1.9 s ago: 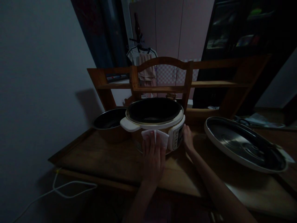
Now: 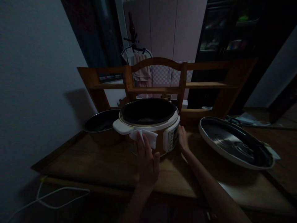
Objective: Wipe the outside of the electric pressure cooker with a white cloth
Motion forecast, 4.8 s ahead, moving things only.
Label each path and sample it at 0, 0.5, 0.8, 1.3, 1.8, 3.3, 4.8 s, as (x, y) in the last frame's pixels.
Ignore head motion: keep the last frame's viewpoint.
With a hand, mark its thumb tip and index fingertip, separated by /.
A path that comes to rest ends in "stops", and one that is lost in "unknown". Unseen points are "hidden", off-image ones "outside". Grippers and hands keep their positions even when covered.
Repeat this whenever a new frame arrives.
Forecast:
white cloth: (144, 138) (146, 138) (147, 139) (149, 139) (155, 142) stops
left hand: (159, 152)/(144, 135) (160, 152)/(148, 136) (159, 154)/(149, 138) (159, 155)/(150, 139) (162, 158)/(157, 142) (166, 160)/(157, 142) (157, 160)/(154, 143)

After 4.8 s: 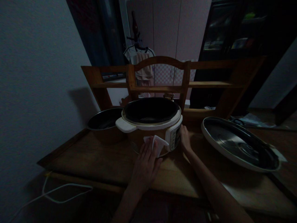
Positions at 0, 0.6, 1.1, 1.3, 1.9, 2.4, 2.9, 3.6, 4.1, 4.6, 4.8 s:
white cloth: (156, 143) (157, 139) (139, 144) (143, 133) (155, 137) (164, 156) (128, 146) (151, 150) (134, 140) (159, 141) (163, 142)
left hand: (159, 159)/(156, 142) (162, 155)/(158, 137) (148, 160)/(133, 144) (155, 150)/(143, 131) (162, 152)/(157, 133) (153, 161)/(163, 150) (141, 172)/(130, 149) (163, 167)/(153, 149) (147, 149)/(138, 139) (175, 158)/(161, 140) (178, 159)/(166, 139)

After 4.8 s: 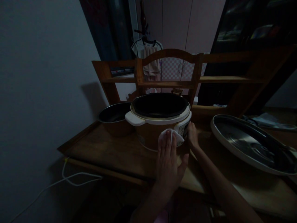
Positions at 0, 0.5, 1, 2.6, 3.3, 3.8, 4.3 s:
white cloth: (171, 137) (147, 143) (159, 146) (149, 142) (160, 147) (162, 149) (159, 152)
left hand: (185, 155)/(174, 135) (160, 161)/(164, 152) (174, 160)/(162, 147) (162, 153)/(155, 143) (177, 165)/(167, 147) (177, 164)/(163, 151) (167, 167)/(166, 150)

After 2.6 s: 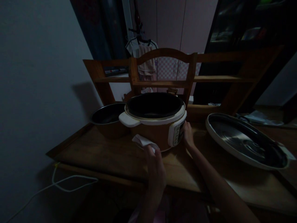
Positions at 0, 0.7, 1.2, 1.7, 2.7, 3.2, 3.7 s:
white cloth: (145, 143) (156, 147) (158, 149) (155, 153) (169, 152) (137, 150) (134, 136)
left hand: (158, 154)/(151, 143) (173, 165)/(163, 148) (173, 164)/(160, 151) (162, 168)/(162, 150) (153, 150)/(162, 149) (121, 158)/(131, 158) (140, 138)/(138, 134)

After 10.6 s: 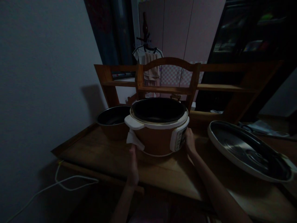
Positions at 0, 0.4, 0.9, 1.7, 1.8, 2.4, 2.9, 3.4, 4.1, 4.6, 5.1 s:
white cloth: (134, 139) (141, 145) (144, 144) (136, 137) (144, 144) (145, 144) (135, 133) (144, 147) (141, 145) (137, 138) (137, 137)
left hand: (131, 151)/(135, 142) (147, 159)/(145, 152) (156, 159)/(154, 152) (147, 148)/(147, 143) (154, 158)/(150, 151) (155, 158)/(153, 151) (146, 143)/(147, 140) (156, 158)/(156, 156) (148, 154)/(151, 153) (144, 148)/(147, 145) unknown

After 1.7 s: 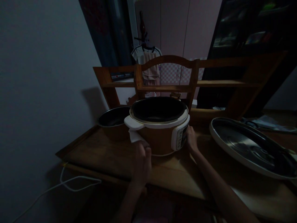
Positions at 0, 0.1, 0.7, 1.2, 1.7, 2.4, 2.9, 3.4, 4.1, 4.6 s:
white cloth: (137, 137) (145, 144) (146, 144) (135, 134) (145, 147) (142, 145) (138, 138) (137, 137) (136, 135) (133, 132)
left hand: (148, 148)/(148, 143) (155, 158)/(151, 151) (156, 157)/(154, 150) (147, 143)/(148, 140) (157, 157)/(157, 155) (149, 154)/(152, 153) (145, 148)/(148, 145) unknown

